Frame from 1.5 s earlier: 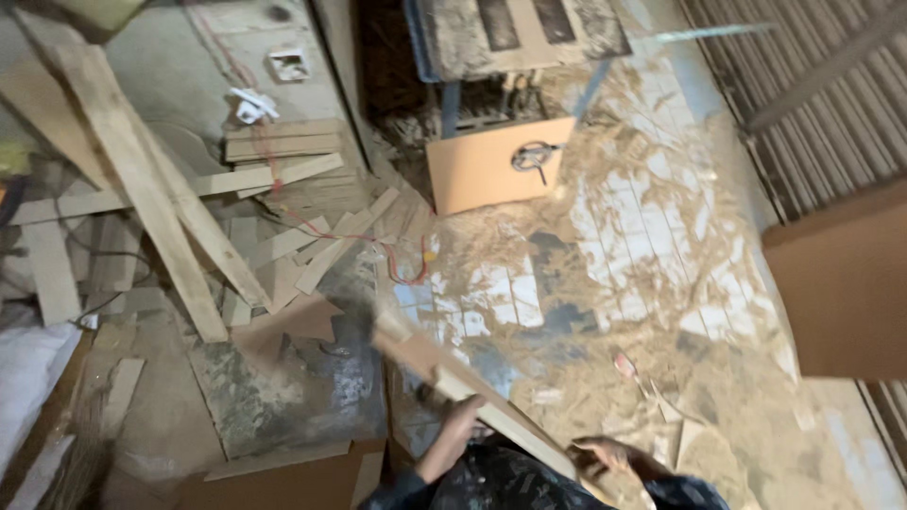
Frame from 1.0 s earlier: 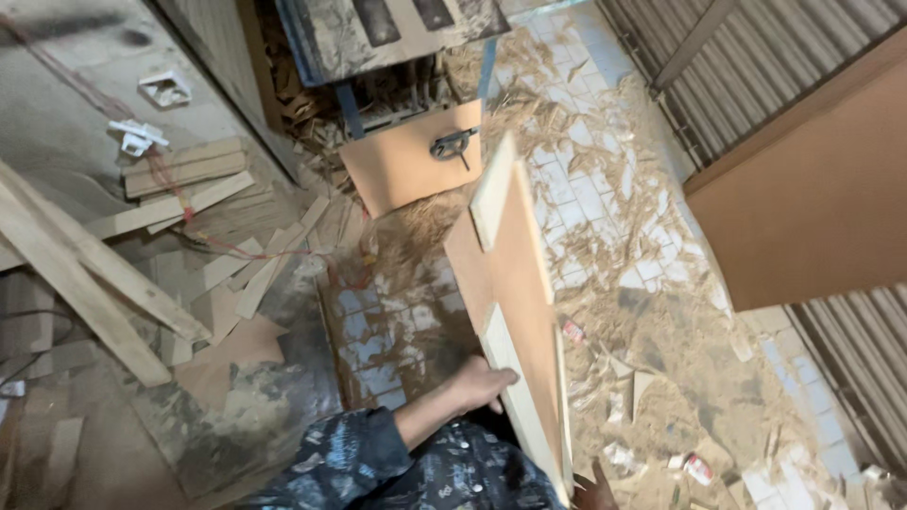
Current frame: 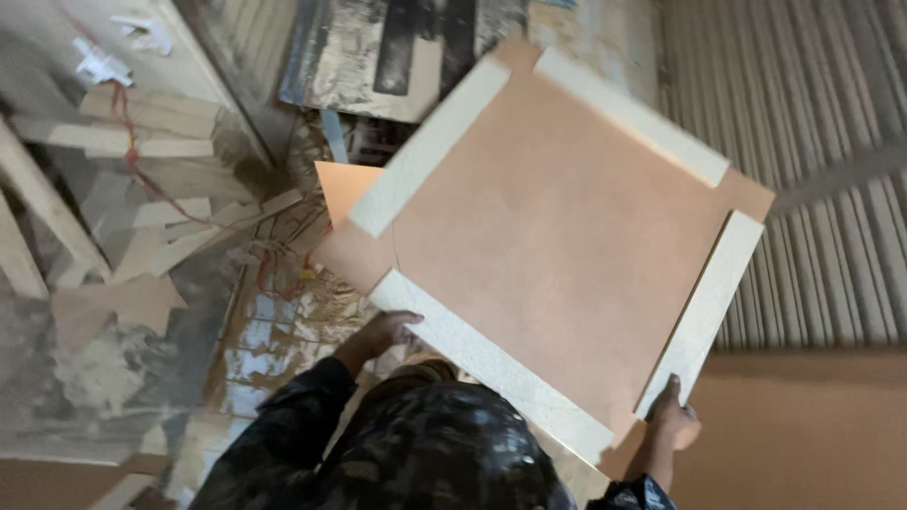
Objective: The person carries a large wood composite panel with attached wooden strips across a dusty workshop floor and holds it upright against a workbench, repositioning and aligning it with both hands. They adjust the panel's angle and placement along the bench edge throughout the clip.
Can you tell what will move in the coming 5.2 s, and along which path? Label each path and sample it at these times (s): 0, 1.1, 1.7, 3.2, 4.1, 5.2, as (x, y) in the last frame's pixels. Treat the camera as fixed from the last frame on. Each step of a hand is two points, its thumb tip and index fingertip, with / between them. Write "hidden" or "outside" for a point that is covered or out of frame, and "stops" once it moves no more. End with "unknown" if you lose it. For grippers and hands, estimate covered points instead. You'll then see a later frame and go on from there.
large brown composite panel with pale wooden edge strips: (550, 255) (577, 120) (548, 66) (542, 63) (549, 70) (556, 43)
left hand: (424, 313)/(431, 314) (515, 213)/(513, 179) (498, 145)/(494, 114) (489, 151)/(481, 127) (485, 148)/(478, 122) (488, 126)/(481, 100)
right hand: (673, 371)/(667, 399) (683, 169)/(695, 169) (661, 121)/(676, 110) (658, 133)/(699, 128) (645, 149)/(667, 153) (651, 126)/(672, 134)

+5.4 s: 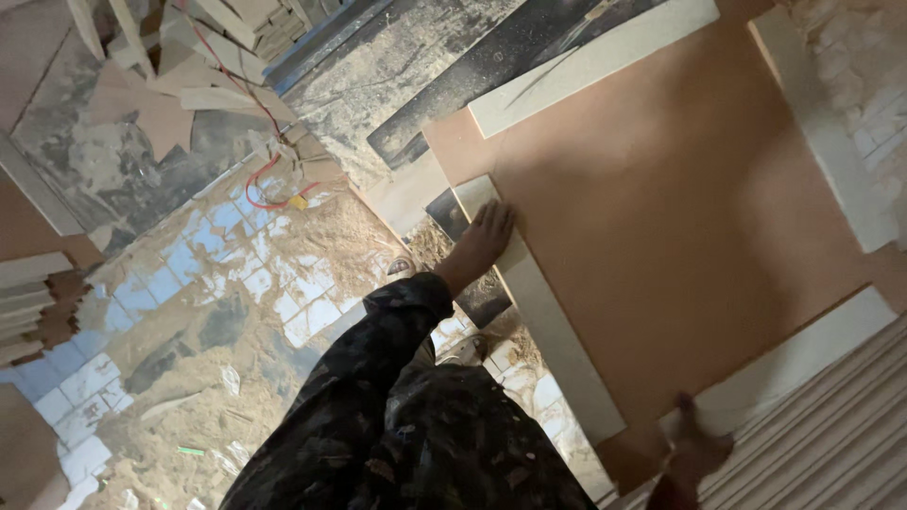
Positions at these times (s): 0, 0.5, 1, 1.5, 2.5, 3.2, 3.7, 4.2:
large brown composite panel with pale wooden edge strips: (672, 220) (732, 181) (669, 248) (629, 260) (621, 262) stops
left hand: (500, 237)/(513, 205) (578, 158)/(597, 120) (490, 266)/(507, 230) (461, 285)/(457, 292) (457, 290)/(458, 299) (449, 285)/(450, 289) (448, 276)/(448, 282) (451, 260)/(446, 269)
right hand: (692, 395)/(714, 415) (764, 346)/(780, 364) (687, 434)/(695, 440) (661, 452)/(671, 441) (659, 462)/(674, 449) (641, 474)/(659, 459) (629, 472)/(644, 462) (616, 460)/(633, 456)

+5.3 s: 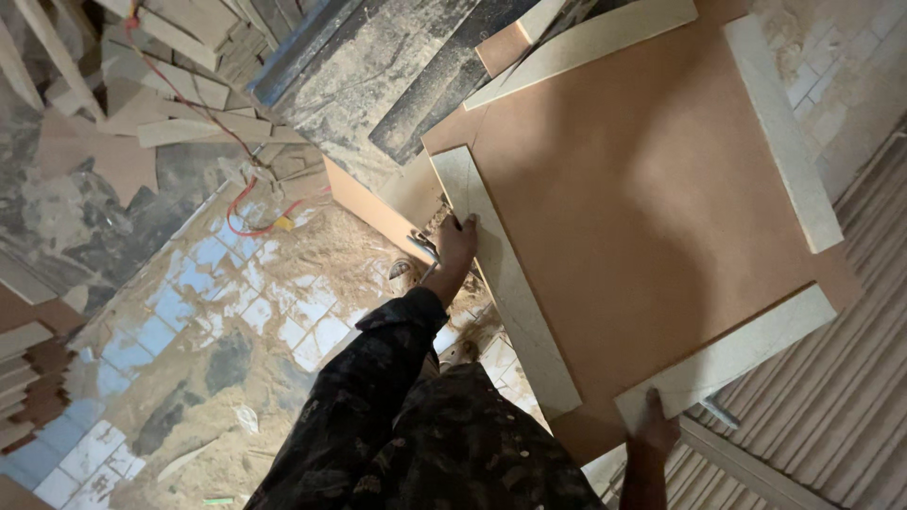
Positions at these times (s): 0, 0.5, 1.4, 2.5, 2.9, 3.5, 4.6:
large brown composite panel with pale wooden edge strips: (633, 207) (663, 181) (652, 204) (623, 221) (622, 218) (619, 213) (657, 159)
left hand: (477, 207)/(468, 215) (509, 154)/(497, 160) (495, 190)/(488, 201) (471, 197)/(465, 208) (475, 174)/(464, 191) (475, 186)/(475, 193) (517, 121)/(508, 132)
right hand: (655, 390)/(661, 382) (667, 360)/(667, 359) (658, 386)/(667, 382) (629, 402)/(642, 396) (611, 392)/(619, 387) (575, 387)/(578, 385) (589, 339)/(592, 337)

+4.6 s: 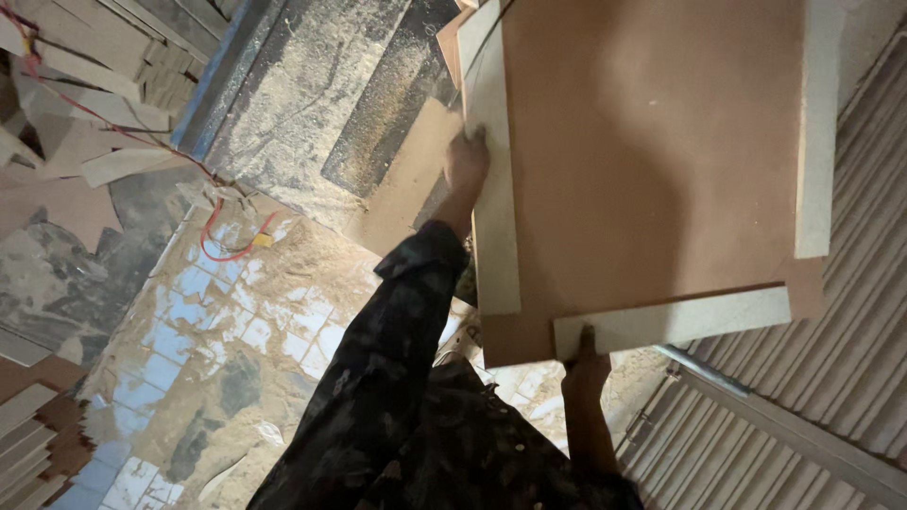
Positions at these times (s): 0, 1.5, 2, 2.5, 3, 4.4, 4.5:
large brown composite panel with pale wooden edge strips: (645, 135) (622, 191) (639, 176) (639, 188) (643, 191) (627, 200) (629, 200)
left hand: (483, 115)/(475, 125) (439, 180)/(436, 194) (445, 176)/(439, 187) (429, 197)/(424, 207) (434, 151)/(429, 167) (403, 174)/(396, 186) (406, 160)/(399, 176)
right hand: (591, 330)/(593, 323) (637, 374)/(643, 355) (635, 352)/(634, 342) (625, 379)/(620, 365) (665, 382)/(661, 366) (622, 404)/(607, 392) (606, 405)/(595, 394)

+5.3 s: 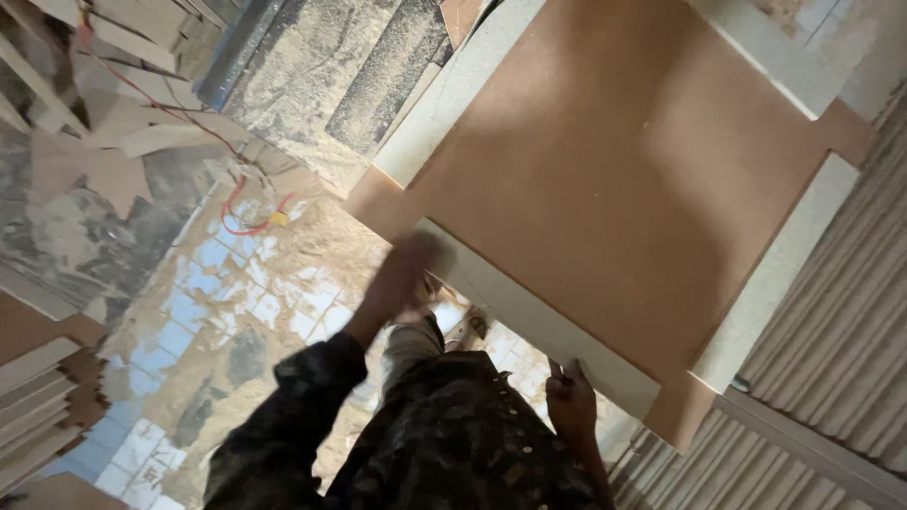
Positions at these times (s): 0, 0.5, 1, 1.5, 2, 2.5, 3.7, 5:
large brown composite panel with pale wooden edge strips: (612, 170) (600, 170) (616, 159) (652, 130) (685, 81) (688, 147) (610, 186) (612, 173)
left hand: (434, 274)/(433, 227) (441, 254)/(460, 228) (433, 250)/(461, 213) (451, 208)/(483, 170) (500, 123)/(538, 84) (481, 222)/(514, 169) (471, 241)/(471, 252) (461, 190)/(463, 196)
right hand: (579, 363)/(571, 351) (556, 354)/(545, 343) (558, 349)/(547, 340) (568, 318)/(567, 307) (600, 253)/(606, 242) (653, 343)/(650, 336) (721, 361)/(713, 356) (677, 370)/(669, 357)

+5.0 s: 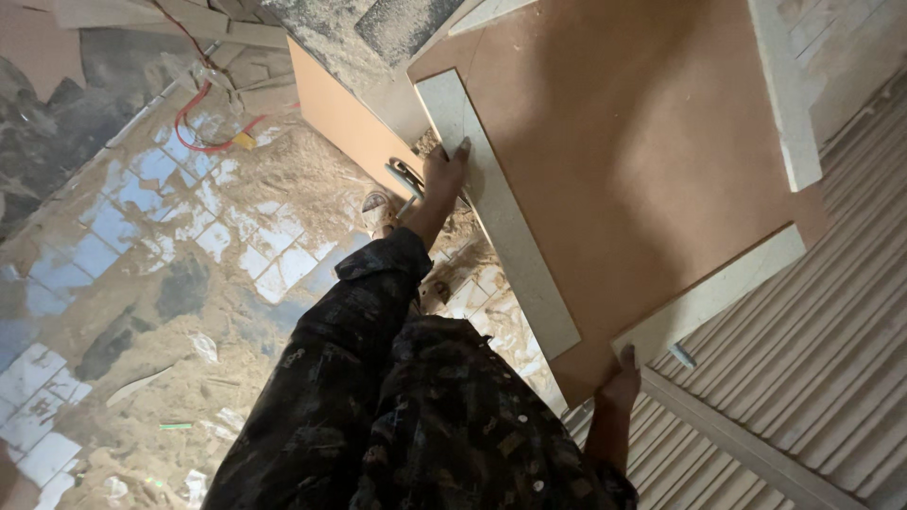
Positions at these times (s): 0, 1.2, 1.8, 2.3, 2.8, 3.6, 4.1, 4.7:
large brown composite panel with pale wooden edge strips: (616, 150) (635, 125) (659, 106) (614, 163) (611, 159) (615, 147) (626, 139) (646, 113)
left hand: (470, 137)/(468, 146) (483, 68)/(475, 75) (509, 41)/(495, 56) (452, 128)/(446, 133) (455, 109)/(450, 115) (467, 65)/(461, 82) (477, 86)/(469, 89) (502, 51)/(494, 69)
right hand: (633, 348)/(626, 336) (612, 331)/(605, 318) (637, 316)/(622, 303) (605, 357)/(591, 352) (590, 357)/(571, 353) (556, 351)/(559, 339) (515, 339)/(536, 318) (531, 316)/(542, 299)

